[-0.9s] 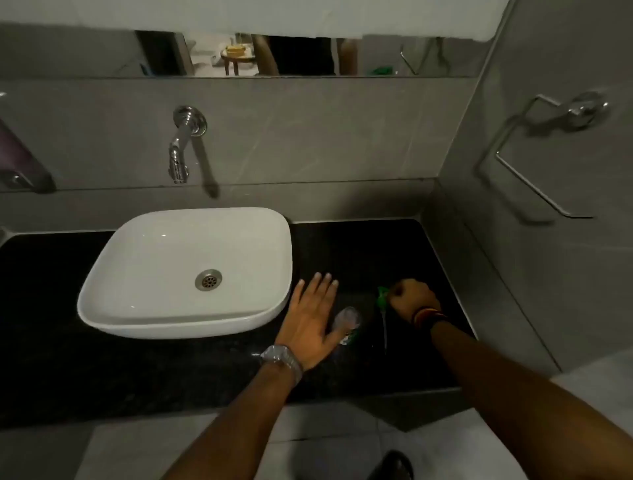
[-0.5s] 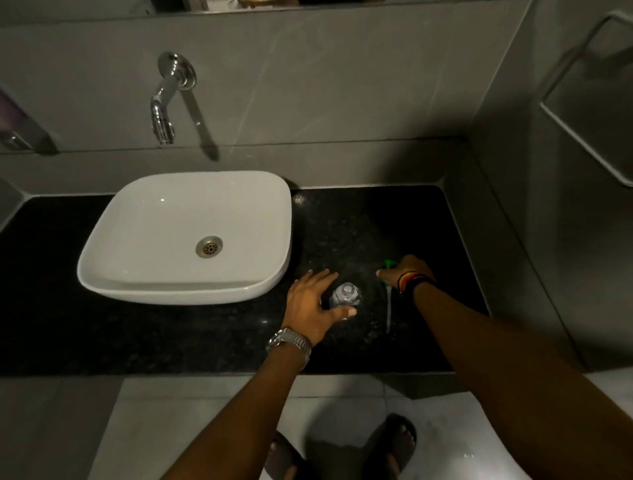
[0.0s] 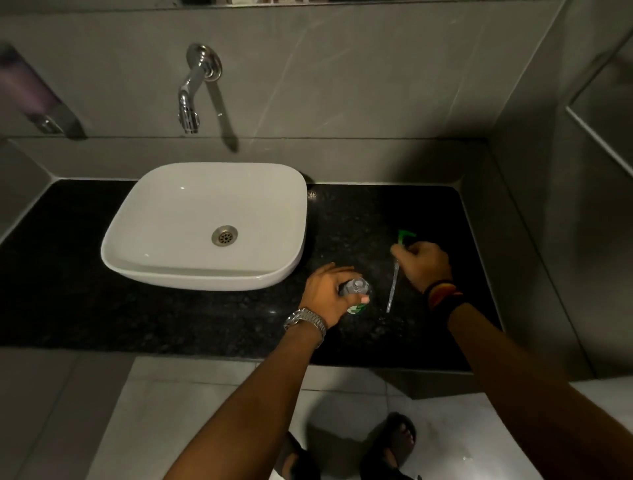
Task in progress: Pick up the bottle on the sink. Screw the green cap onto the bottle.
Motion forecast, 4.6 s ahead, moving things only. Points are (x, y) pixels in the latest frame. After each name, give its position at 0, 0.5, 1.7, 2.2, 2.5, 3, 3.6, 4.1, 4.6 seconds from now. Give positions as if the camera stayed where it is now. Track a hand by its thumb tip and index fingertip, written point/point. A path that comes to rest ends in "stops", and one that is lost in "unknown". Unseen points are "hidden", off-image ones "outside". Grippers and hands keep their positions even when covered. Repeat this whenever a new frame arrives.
green pump cap with dip tube: (403, 244) (397, 233) (362, 279) stops
right hand: (393, 247)/(399, 265) (391, 241)/(396, 243) (348, 290)/(364, 275) (357, 293)/(360, 278) (352, 293)/(361, 272) (358, 290)/(361, 282) (351, 291)/(363, 276) (354, 293)/(358, 271) (355, 293)/(363, 281)

